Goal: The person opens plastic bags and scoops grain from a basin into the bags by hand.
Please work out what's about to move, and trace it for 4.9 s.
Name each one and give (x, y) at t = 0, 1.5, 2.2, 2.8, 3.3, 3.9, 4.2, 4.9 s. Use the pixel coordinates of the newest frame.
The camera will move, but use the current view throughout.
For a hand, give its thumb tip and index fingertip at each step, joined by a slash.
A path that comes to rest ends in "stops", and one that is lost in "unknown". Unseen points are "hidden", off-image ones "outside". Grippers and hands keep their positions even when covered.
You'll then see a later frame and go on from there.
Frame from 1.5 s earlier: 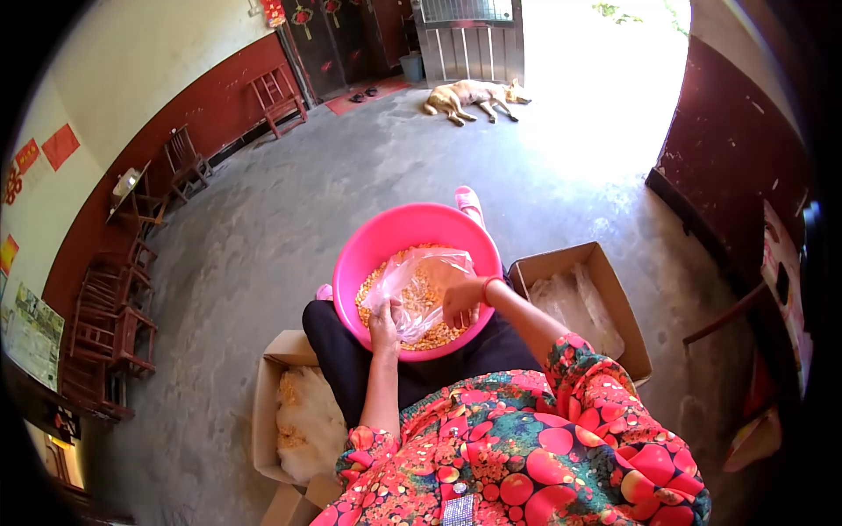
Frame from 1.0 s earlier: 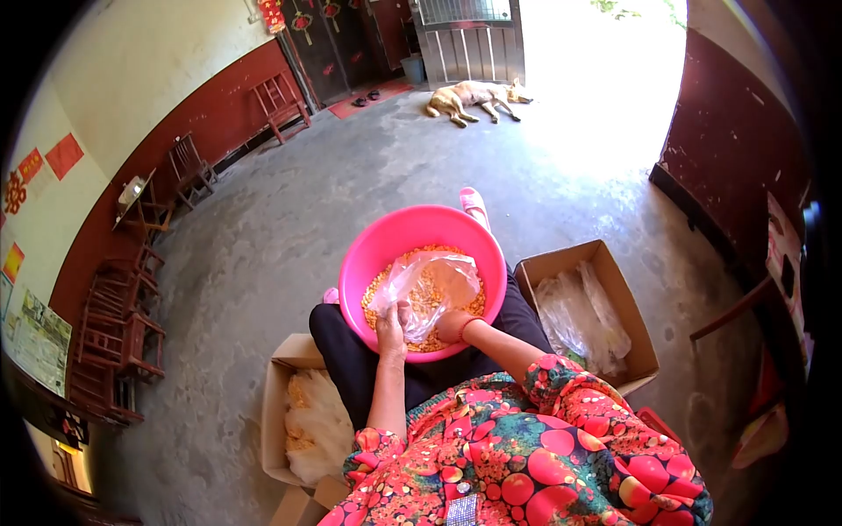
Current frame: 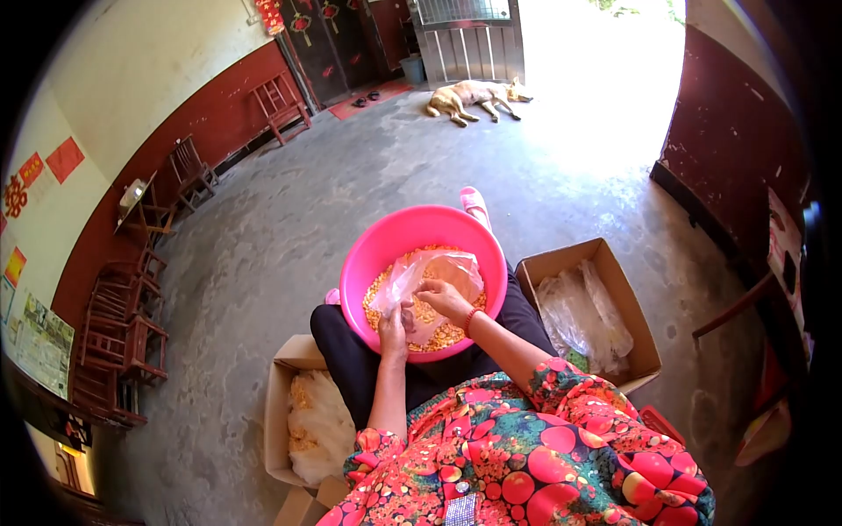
right hand: (420, 293)/(418, 294) (443, 292)/(437, 297) (442, 328)/(445, 326) (433, 342)/(434, 335) (433, 309)/(438, 316) (410, 291)/(404, 288) (433, 317)/(438, 320) (425, 335)/(432, 337)

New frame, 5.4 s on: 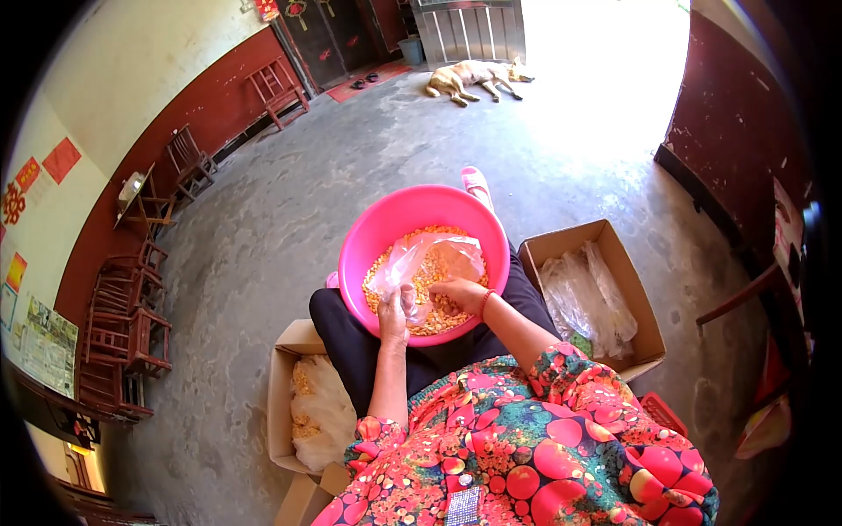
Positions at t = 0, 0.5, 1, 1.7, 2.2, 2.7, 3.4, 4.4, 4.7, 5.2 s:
right hand: (430, 292)/(435, 303) (418, 273)/(411, 273) (445, 315)/(448, 313) (427, 322)/(429, 323) (448, 268)/(443, 273) (437, 286)/(437, 287) (431, 329)/(434, 320) (437, 260)/(429, 264) (433, 268)/(432, 276) (429, 329)/(430, 319)

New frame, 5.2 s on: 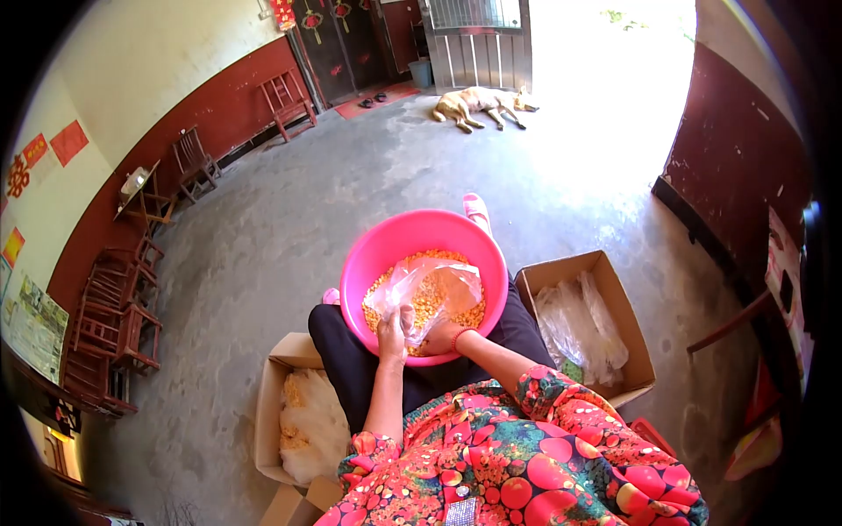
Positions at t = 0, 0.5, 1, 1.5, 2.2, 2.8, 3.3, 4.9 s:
right hand: (426, 349)/(427, 340) (424, 338)/(427, 343) (444, 298)/(439, 296) (432, 293)/(428, 295) (427, 348)/(432, 343) (429, 322)/(428, 326) (425, 290)/(421, 285) (427, 318)/(425, 323)

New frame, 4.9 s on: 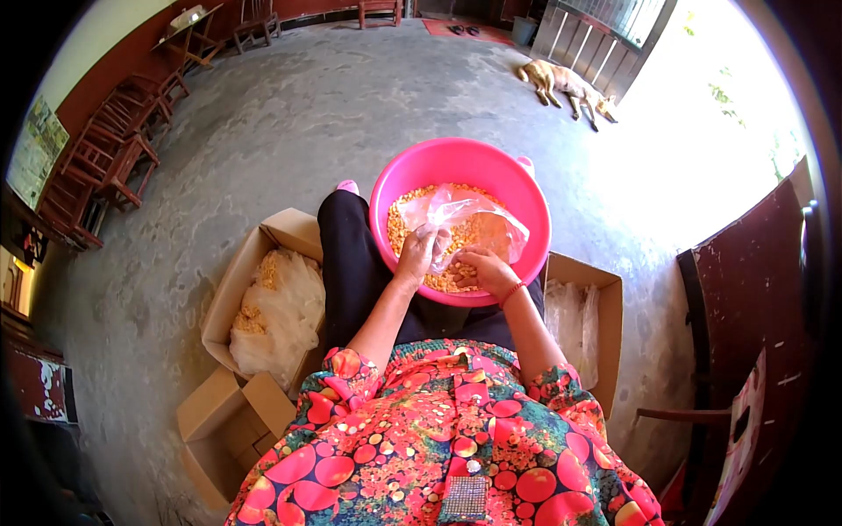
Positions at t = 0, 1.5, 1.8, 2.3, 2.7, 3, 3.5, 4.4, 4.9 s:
right hand: (461, 254)/(455, 257) (434, 282)/(438, 279) (453, 259)/(449, 269) (484, 231)/(477, 232) (473, 234)/(464, 236) (463, 275)/(465, 274) (446, 279)/(445, 271) (470, 244)/(462, 249) (469, 239)/(465, 231)

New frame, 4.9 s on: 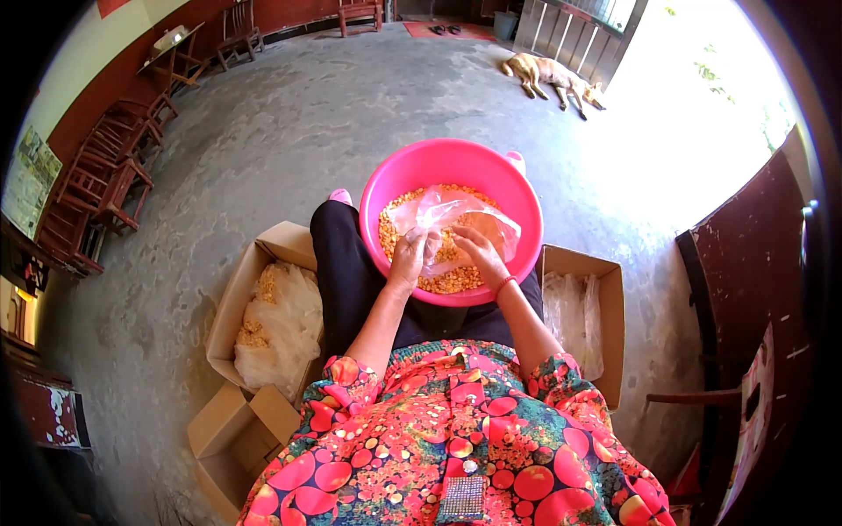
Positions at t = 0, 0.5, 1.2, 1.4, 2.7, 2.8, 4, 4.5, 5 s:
right hand: (459, 239)/(456, 231) (448, 274)/(448, 274) (439, 282)/(447, 278) (433, 288)/(439, 282) (469, 236)/(463, 229) (459, 236)/(456, 222) (434, 287)/(437, 281) (438, 290)/(443, 289) (443, 283)/(448, 285)

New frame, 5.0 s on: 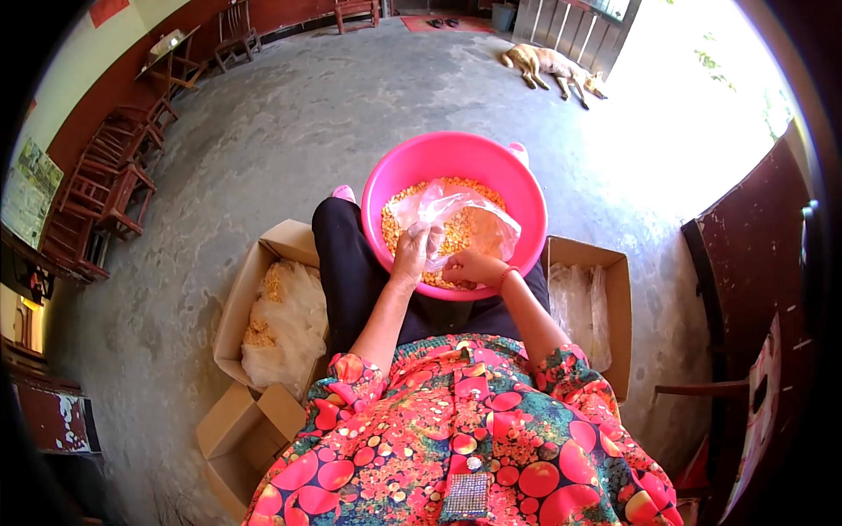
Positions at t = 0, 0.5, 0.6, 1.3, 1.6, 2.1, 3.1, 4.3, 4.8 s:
right hand: (447, 277)/(452, 279) (476, 229)/(467, 234) (480, 228)/(471, 231) (475, 223)/(469, 218) (452, 260)/(458, 251) (479, 235)/(480, 233) (436, 278)/(444, 271) (478, 225)/(476, 217) (445, 274)/(447, 268)

